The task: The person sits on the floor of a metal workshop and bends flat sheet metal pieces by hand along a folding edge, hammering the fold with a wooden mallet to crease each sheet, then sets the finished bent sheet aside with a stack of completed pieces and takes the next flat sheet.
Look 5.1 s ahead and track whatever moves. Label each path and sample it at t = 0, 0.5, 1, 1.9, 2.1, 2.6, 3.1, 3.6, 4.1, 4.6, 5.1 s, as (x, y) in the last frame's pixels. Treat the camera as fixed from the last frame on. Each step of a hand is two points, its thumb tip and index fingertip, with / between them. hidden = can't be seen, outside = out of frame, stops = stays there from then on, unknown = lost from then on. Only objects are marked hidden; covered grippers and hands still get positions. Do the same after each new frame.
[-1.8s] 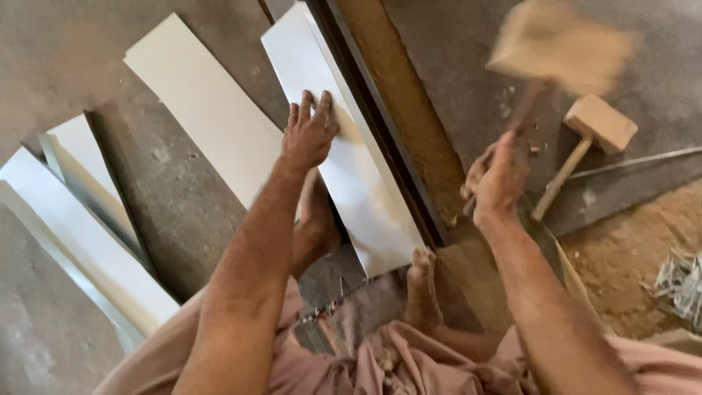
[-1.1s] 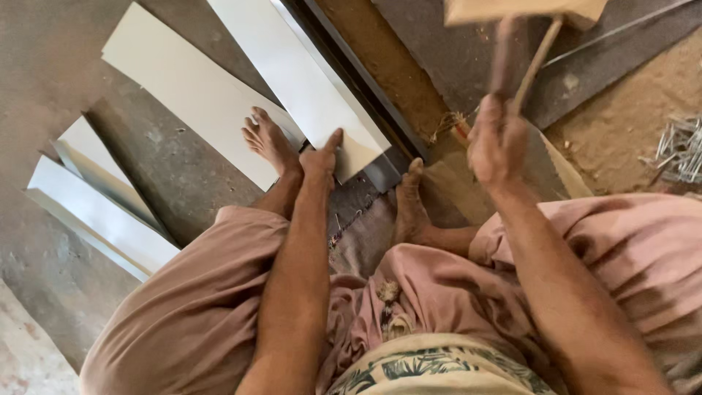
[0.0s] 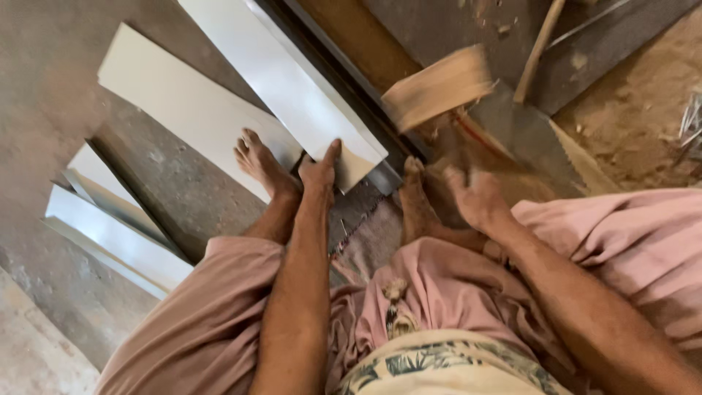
wooden mallet with dark handle: (442, 101) (413, 111) (536, 32) (384, 9) (338, 24) outside (413, 31) (429, 28) (413, 27) (424, 45) (424, 45)
metal sheet with folded edges: (283, 77) (274, 72) (278, 80) (282, 76) (289, 68) (284, 49) (281, 66) outside (125, 199) (146, 212) (146, 212)
rectangular metal sheet: (197, 112) (197, 112) (197, 112) (197, 112) (197, 112) (197, 112) (197, 112) (197, 112) (197, 112) (288, 108) (291, 114)
left hand: (339, 144)/(324, 152) (292, 92)/(280, 96) (299, 100)/(289, 105) (316, 108)/(305, 123) (323, 106)/(313, 112) (329, 96)/(318, 102) (320, 74)/(298, 75) (6, 143)/outside (184, 217)/(173, 218) (277, 168)/(270, 166) (263, 145)/(265, 144)
right hand: (453, 172)/(461, 181) (433, 160)/(443, 183) (461, 98)/(449, 127) (389, 61)/(393, 79) (382, 38)/(381, 60) outside (402, 71)/(406, 88) (425, 63)/(426, 74) (407, 31)/(411, 23) (313, 113)/(313, 111) (312, 99)/(310, 104)

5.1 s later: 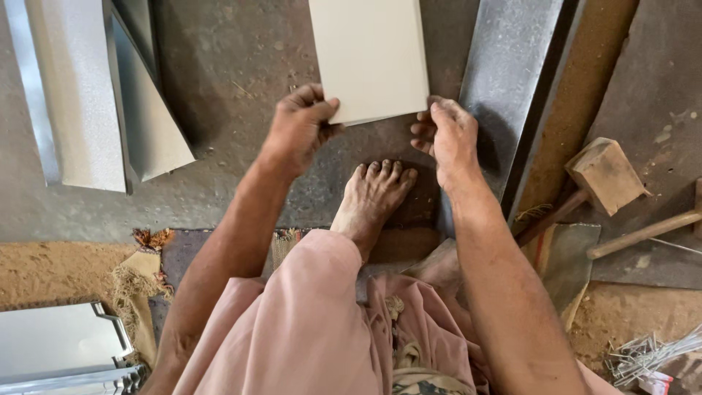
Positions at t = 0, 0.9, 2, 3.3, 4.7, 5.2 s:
wooden mallet with dark handle: (592, 187) (592, 187) (592, 187) (592, 187) (523, 254) (537, 244)
rectangular metal sheet: (367, 38) (357, 51) (424, 91) (476, 20) (442, 139) (443, 138)
left hand: (336, 96)/(337, 93) (329, 111)/(331, 107) (349, 8)/outside outside (448, 190)/(449, 190) (449, 190)/(450, 187)
right hand: (438, 105)/(427, 103) (422, 123)/(426, 108) (508, 248)/(514, 221) (471, 187)/(475, 177) (479, 302)/(480, 306) (493, 288)/(513, 289)

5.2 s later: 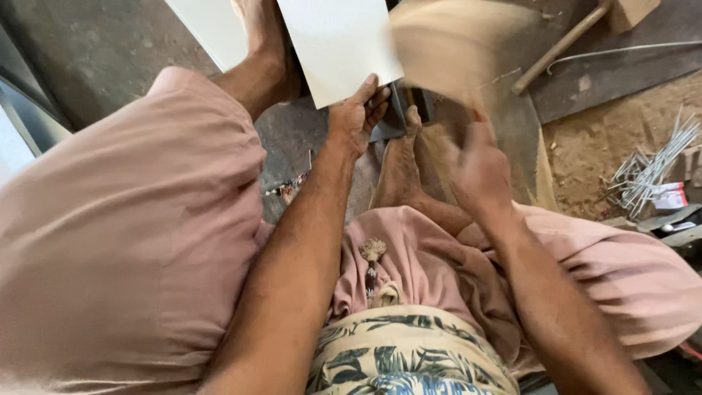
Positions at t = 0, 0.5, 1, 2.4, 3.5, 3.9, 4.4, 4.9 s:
wooden mallet with dark handle: (455, 60) outside (448, 32) outside outside outside outside outside
rectangular metal sheet: (337, 33) outside outside outside stops
left hand: (371, 80)/(374, 79) (373, 76)/(376, 77) (382, 88)/(379, 96) outside outside outside stops
right hand: (450, 138)/(471, 130) (478, 115)/(492, 107) (454, 101)/(469, 105) outside outside outside outside outside

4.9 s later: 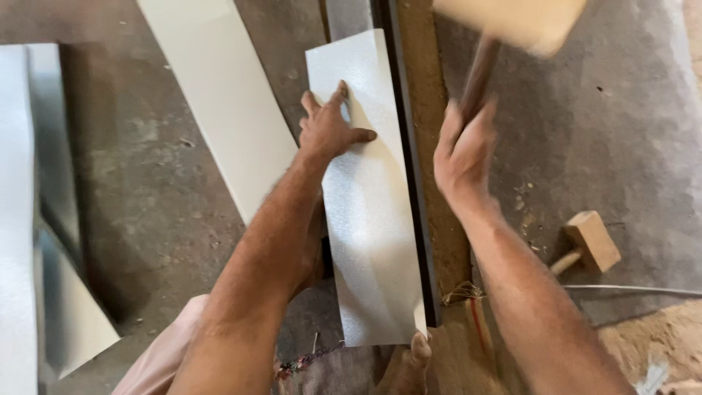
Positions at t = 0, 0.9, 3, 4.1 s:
wooden mallet with dark handle: (501, 27) (624, 99) (496, 291) (513, 119)
right hand: (448, 99)/(456, 105) (494, 149)/(483, 151) (473, 349)/(478, 346) (471, 175)/(456, 198)

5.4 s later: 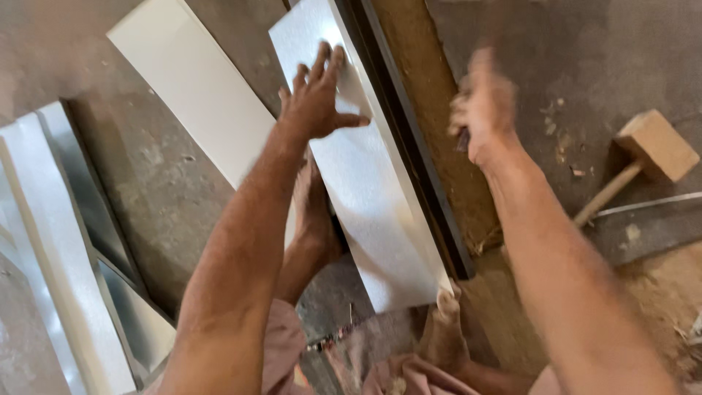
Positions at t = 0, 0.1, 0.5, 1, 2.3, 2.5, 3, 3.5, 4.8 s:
wooden mallet with dark handle: (494, 16) (621, 37) (531, 109) (525, 199) (605, 241) (464, 251) (612, 216) (470, 205) (519, 231)
rectangular metal sheet: (359, 154) (356, 156) (356, 164) (355, 167) (355, 157) (346, 157) (356, 182) (367, 196) (365, 224)
left hand: (368, 130)/(337, 46) (366, 131)/(338, 47) (367, 154)/(347, 108) (414, 255)/(338, 219) (396, 237)/(325, 199) (395, 240)/(324, 202) (405, 265)/(331, 225) (419, 293)/(341, 251) (404, 244)/(413, 234)
right hand: (471, 62)/(455, 93) (509, 94)/(479, 122) (526, 186)/(503, 208) (528, 271)/(516, 290) (542, 307)/(519, 322) (508, 306)/(502, 323) (544, 280)/(525, 296) (517, 254)/(500, 267) (532, 278)/(535, 269)

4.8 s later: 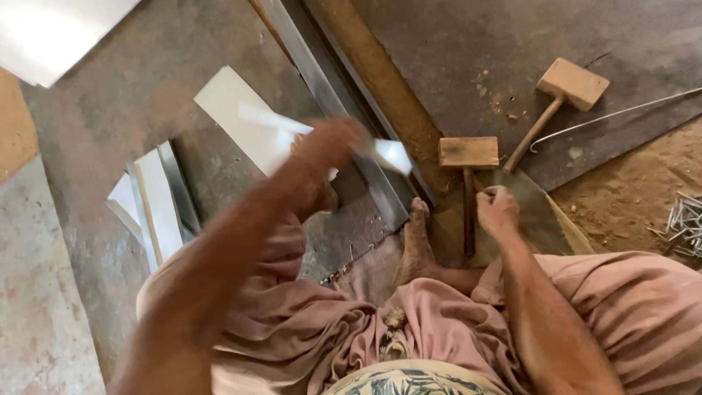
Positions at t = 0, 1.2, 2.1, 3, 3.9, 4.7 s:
wooden mallet with dark handle: (468, 165) (468, 165) (473, 163) (469, 167) (437, 154) (447, 138)
rectangular metal sheet: (324, 137) (337, 113) (359, 156) (364, 166) (351, 149) (342, 129)
left hand: (351, 149)/(359, 145) (361, 166)/(348, 168) (393, 207)/(344, 171) (393, 209)/(345, 174) (394, 207)/(343, 170) (386, 171)/(357, 130)
right hand: (477, 187)/(485, 185) (386, 172)/(396, 179) (457, 199)/(476, 188) (446, 211)/(460, 209) (447, 197)/(468, 200) (455, 175)/(471, 192)

